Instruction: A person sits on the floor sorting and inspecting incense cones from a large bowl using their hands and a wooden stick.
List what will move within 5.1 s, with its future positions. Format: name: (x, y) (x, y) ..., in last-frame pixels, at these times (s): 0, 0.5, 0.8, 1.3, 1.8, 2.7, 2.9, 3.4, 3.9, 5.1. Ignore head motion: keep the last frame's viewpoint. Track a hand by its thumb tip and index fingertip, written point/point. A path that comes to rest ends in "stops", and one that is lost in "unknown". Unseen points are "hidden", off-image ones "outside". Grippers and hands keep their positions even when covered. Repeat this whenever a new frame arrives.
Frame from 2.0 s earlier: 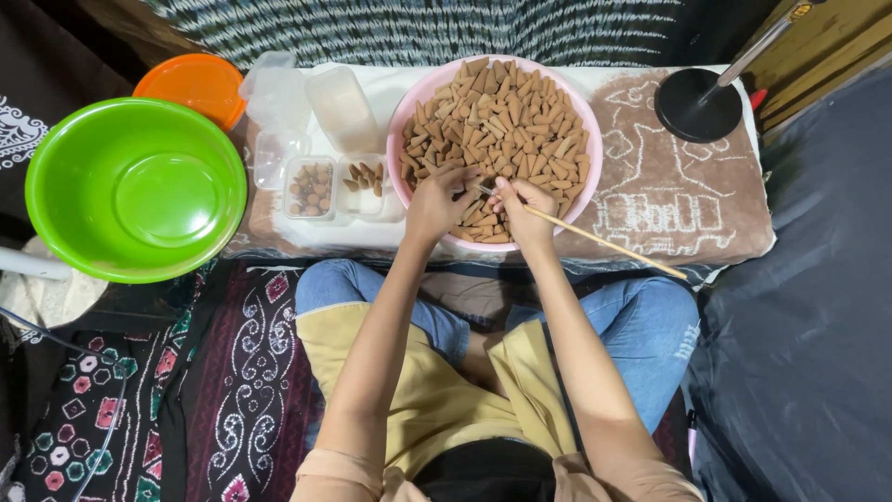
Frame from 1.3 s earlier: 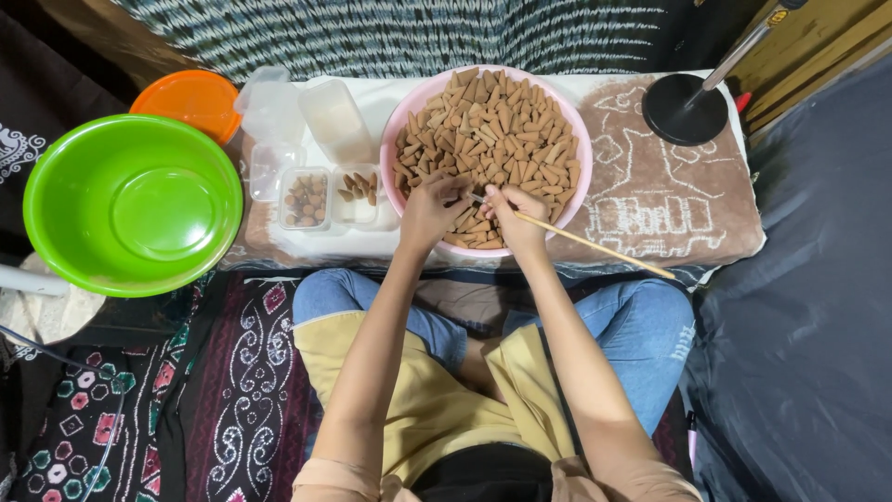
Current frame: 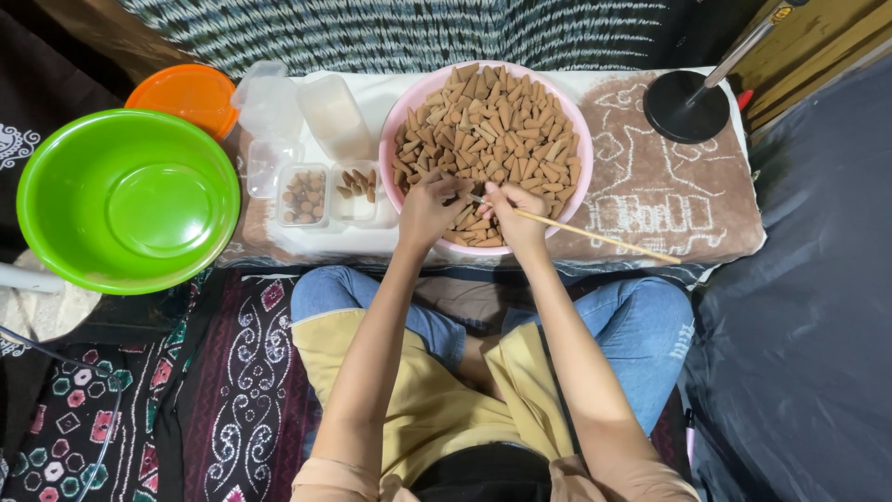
right hand: (484, 184)/(480, 201) (497, 179)/(490, 201) (498, 180)/(489, 197) (500, 178)/(490, 195) (494, 182)/(487, 202) (495, 179)/(487, 198) (499, 177)/(490, 197) (490, 183)/(483, 203) (478, 188)/(475, 208) (505, 175)/(494, 195)

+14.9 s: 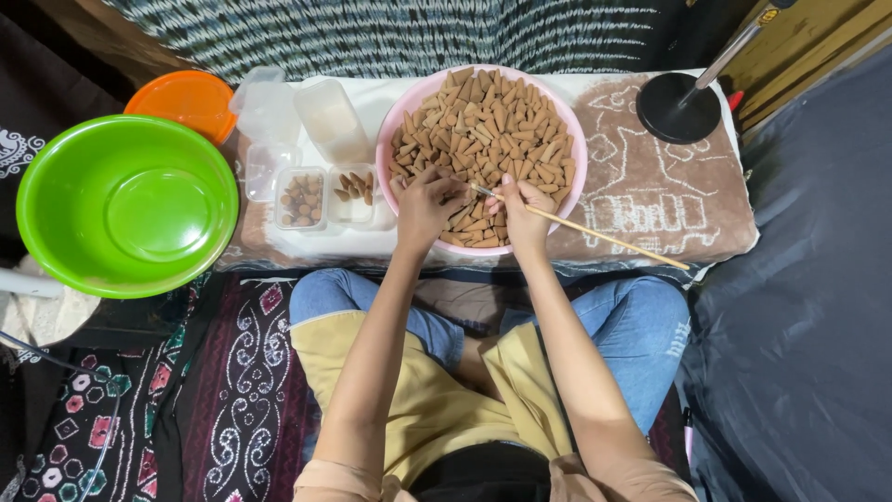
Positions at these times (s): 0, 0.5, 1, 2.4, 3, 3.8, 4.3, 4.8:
long wooden-handled brush: (578, 226) (587, 214) (587, 208) (589, 206) (590, 203) (588, 206) stops
right hand: (506, 175)/(491, 190) (495, 178)/(499, 175) (493, 196)/(498, 187) (496, 184)/(500, 198) (495, 186)/(499, 201) (496, 187)/(500, 202) (490, 191)/(496, 206) (490, 192)/(493, 201)

